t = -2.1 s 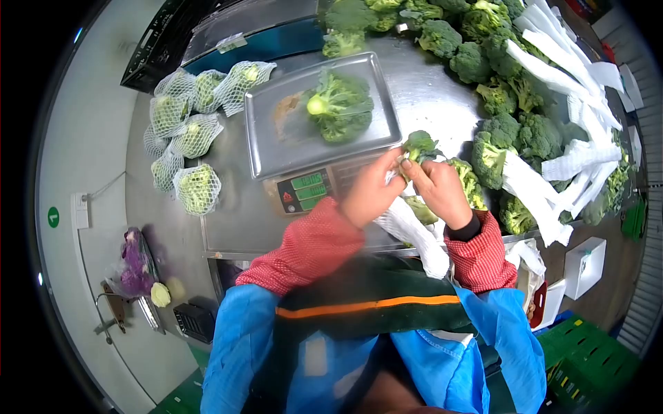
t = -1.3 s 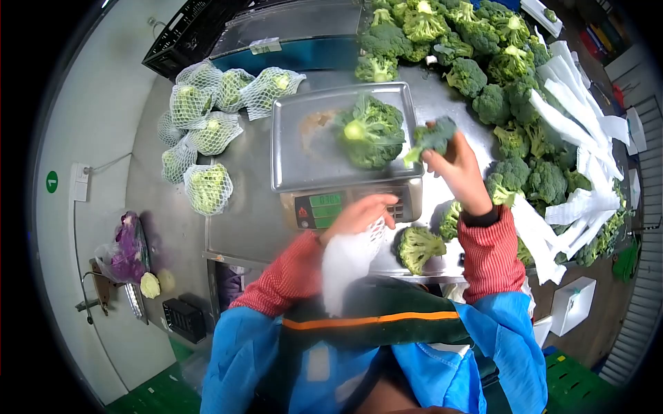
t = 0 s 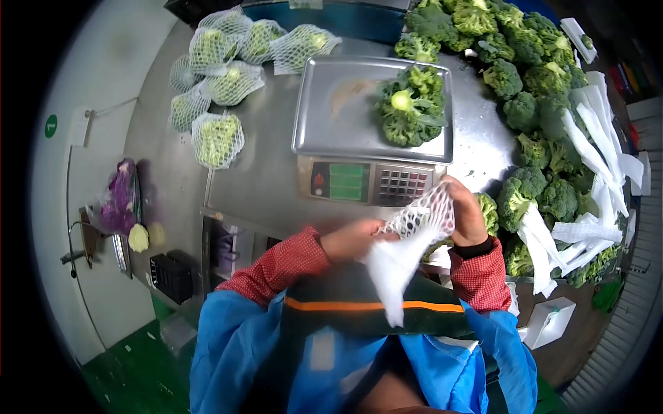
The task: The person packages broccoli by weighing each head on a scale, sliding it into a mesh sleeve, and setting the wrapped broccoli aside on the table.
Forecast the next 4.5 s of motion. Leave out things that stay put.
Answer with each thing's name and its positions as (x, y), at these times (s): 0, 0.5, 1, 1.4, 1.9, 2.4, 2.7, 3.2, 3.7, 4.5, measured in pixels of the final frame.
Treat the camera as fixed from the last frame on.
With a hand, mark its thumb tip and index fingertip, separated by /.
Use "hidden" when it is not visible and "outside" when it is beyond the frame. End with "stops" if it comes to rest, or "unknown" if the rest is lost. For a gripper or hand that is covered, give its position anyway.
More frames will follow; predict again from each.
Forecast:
broccoli head: (410, 114) (410, 114) (419, 119) (404, 169) (387, 255) (398, 252) (386, 250) (405, 117) (403, 111) (393, 103)
white mesh sleeve: (404, 246) (405, 170) (413, 114) (398, 161) (381, 241) (390, 238) (382, 248) (402, 122) (398, 117) (392, 108)
left hand: (394, 239)/(403, 238) (372, 191)/(383, 172) (374, 112)/(391, 128) (360, 114)/(388, 126) (336, 190)/(359, 194) (345, 193)/(369, 194) (332, 196)/(356, 196) (355, 149)/(363, 144) (361, 123)/(364, 109) (395, 124)/(368, 90)
right hand: (450, 187)/(438, 184) (450, 122)/(439, 101) (438, 71)/(427, 83) (452, 159)/(433, 156) (434, 206)/(420, 206) (459, 181)/(427, 193) (412, 213)/(396, 208) (430, 142)/(407, 149) (426, 122)/(440, 100) (413, 116)/(410, 91)

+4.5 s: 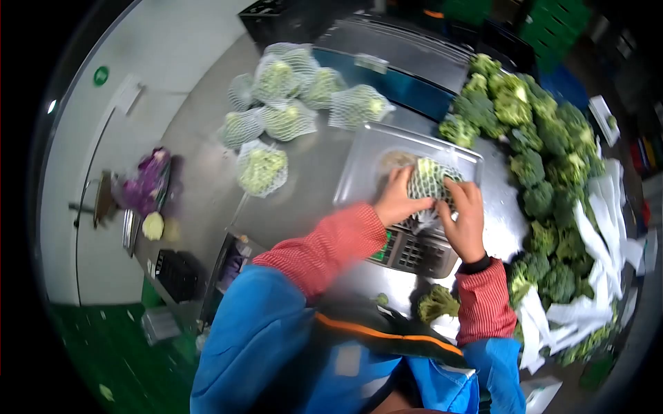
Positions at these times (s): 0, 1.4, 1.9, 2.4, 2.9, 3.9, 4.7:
broccoli head: (431, 183) (309, 146) stops
white mesh sleeve: (429, 186) (309, 146) stops
broccoli head: (512, 106) (517, 102) (463, 154) (442, 193) stops
white mesh sleeve: hidden hidden hidden (592, 236) (474, 266) (503, 304) (409, 287)
white mesh sleeve: hidden hidden hidden hidden hidden (429, 296) (429, 281)
left hand: (430, 203)/(412, 167) (349, 185)/(352, 174) (375, 191)/(381, 187) (417, 253)/(423, 249) (467, 279)/(470, 260) (402, 280)/(423, 270) (436, 256)/(448, 264)
right hand: (447, 201)/(450, 180) (488, 112)/(485, 96) (484, 159)/(481, 161) (577, 225)/(588, 215) (476, 263)/(487, 244) (518, 298)/(539, 291) (458, 244)/(465, 247)

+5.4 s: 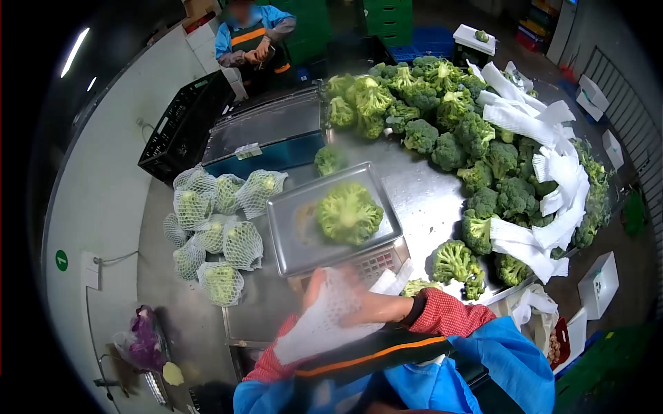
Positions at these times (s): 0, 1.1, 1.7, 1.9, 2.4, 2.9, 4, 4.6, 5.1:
broccoli head: (348, 213) (357, 220) (368, 296) (373, 309) (370, 272) (235, 205) stops
white mesh sleeve: (323, 316) (353, 216) (369, 298) (376, 295) (374, 276) (235, 205) stops
broccoli head: (371, 97) (371, 97) (371, 97) (371, 97) (371, 97) (371, 97) (365, 92) (338, 205) (340, 216)
white mesh sleeve: hidden hidden hidden hidden hidden hidden hidden (514, 221) (503, 235)
left hand: (322, 270)/(338, 269) (314, 208)/(319, 208) (317, 270)/(338, 267) (321, 284)/(338, 279) (320, 271)/(335, 261) (309, 244)/(302, 236) (233, 230)/(219, 227) (273, 239)/(262, 223) (368, 293)/(371, 285)
right hand: (338, 314)/(328, 306) (383, 184)/(375, 197) (398, 247)/(387, 263) (400, 225)/(372, 235) (391, 268)/(378, 268) (399, 217)/(396, 232) (362, 90)/(377, 79) (349, 213)/(349, 193) (508, 234)/(508, 234)

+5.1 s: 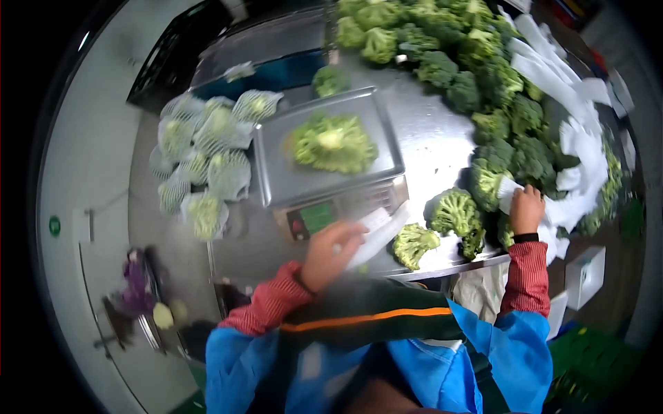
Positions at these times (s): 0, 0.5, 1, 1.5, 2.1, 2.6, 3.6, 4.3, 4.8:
broccoli head: (334, 143) (334, 143) (334, 143) (334, 143) (334, 143) (339, 211) (341, 245) (216, 187) (190, 179)
white mesh sleeve: (516, 199) (389, 222) (339, 259) (319, 255) (332, 132) (340, 204) (340, 243) (220, 186) (190, 179)
left hand: (357, 240)/(362, 231) (391, 220)/(391, 199) (349, 191)/(370, 192) (326, 201)/(336, 195) (291, 124)/(283, 120) (291, 179)/(317, 177) (296, 226)/(314, 218) (200, 193)/(211, 178) (186, 193)/(177, 199)
right hand: (519, 198)/(519, 198) (415, 215)/(419, 207) (377, 187)/(377, 184) (349, 270)/(335, 253) (389, 119)/(385, 126) (404, 174)/(393, 187) (351, 251)/(338, 227) (302, 164)/(308, 178) (429, 62)/(428, 50)

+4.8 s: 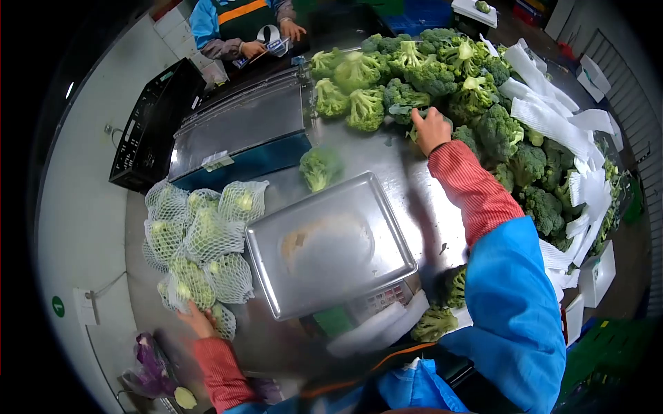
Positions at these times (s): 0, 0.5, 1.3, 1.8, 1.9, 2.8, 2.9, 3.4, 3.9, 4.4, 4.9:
broccoli head: (427, 128) (410, 157) (347, 252) (347, 252) (347, 252) (347, 252) (347, 252) (352, 243) (363, 358) (374, 360) (203, 302)
white mesh sleeve: hidden hidden (542, 262) (400, 366) (383, 375) (375, 378) (391, 356) (348, 251) (356, 369) (364, 369) (204, 309)
left hand: (189, 302)/(181, 305) (231, 318)/(206, 306) (381, 359)/(387, 351) (407, 336)/(401, 305) (393, 331)/(395, 308) (352, 323)/(378, 319) (367, 357)/(379, 333) (304, 228)/(321, 230) (308, 335)/(330, 329) (324, 351)/(331, 333) (190, 306)/(204, 285)
right hand: (422, 124)/(420, 111) (426, 151)/(436, 134) (526, 242)/(526, 236) (417, 330)/(418, 298) (405, 309)/(407, 294) (399, 333)/(384, 322) (416, 302)/(402, 294) (390, 217)/(376, 229) (407, 323)/(392, 324) (380, 353)/(366, 338) (294, 328)/(296, 336)

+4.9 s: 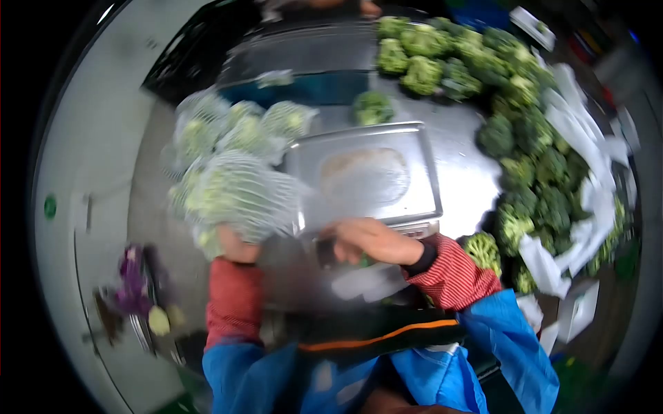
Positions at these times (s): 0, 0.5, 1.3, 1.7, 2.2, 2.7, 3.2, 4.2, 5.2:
white mesh sleeve: (369, 283) (369, 283) (369, 283) (369, 283) (443, 254) (518, 277) (368, 281) (398, 170) (380, 289)
broccoli head: (234, 195) (202, 166) (208, 169) stops
white mesh sleeve: (240, 195) (203, 166) (208, 169) stops
broccoli head: (515, 228) (517, 229) (480, 179) (397, 180) (397, 180) (397, 180) (397, 180) (397, 180) (380, 306)
left hand: (216, 198)/(240, 178) (209, 183)/(200, 183) (289, 235)/(284, 219) (351, 274)/(355, 266) (433, 274)/(433, 257) (429, 280)/(435, 260) (407, 266)/(413, 255) (358, 136)/(351, 132) (334, 270)/(353, 264)
right hand: (340, 226)/(332, 243) (480, 211)/(493, 205) (473, 213)/(481, 206) (428, 224)/(447, 205) (467, 263)/(470, 254) (522, 212)/(513, 207) (431, 243)/(434, 239) (457, 174)/(448, 172) (394, 292)/(378, 277)

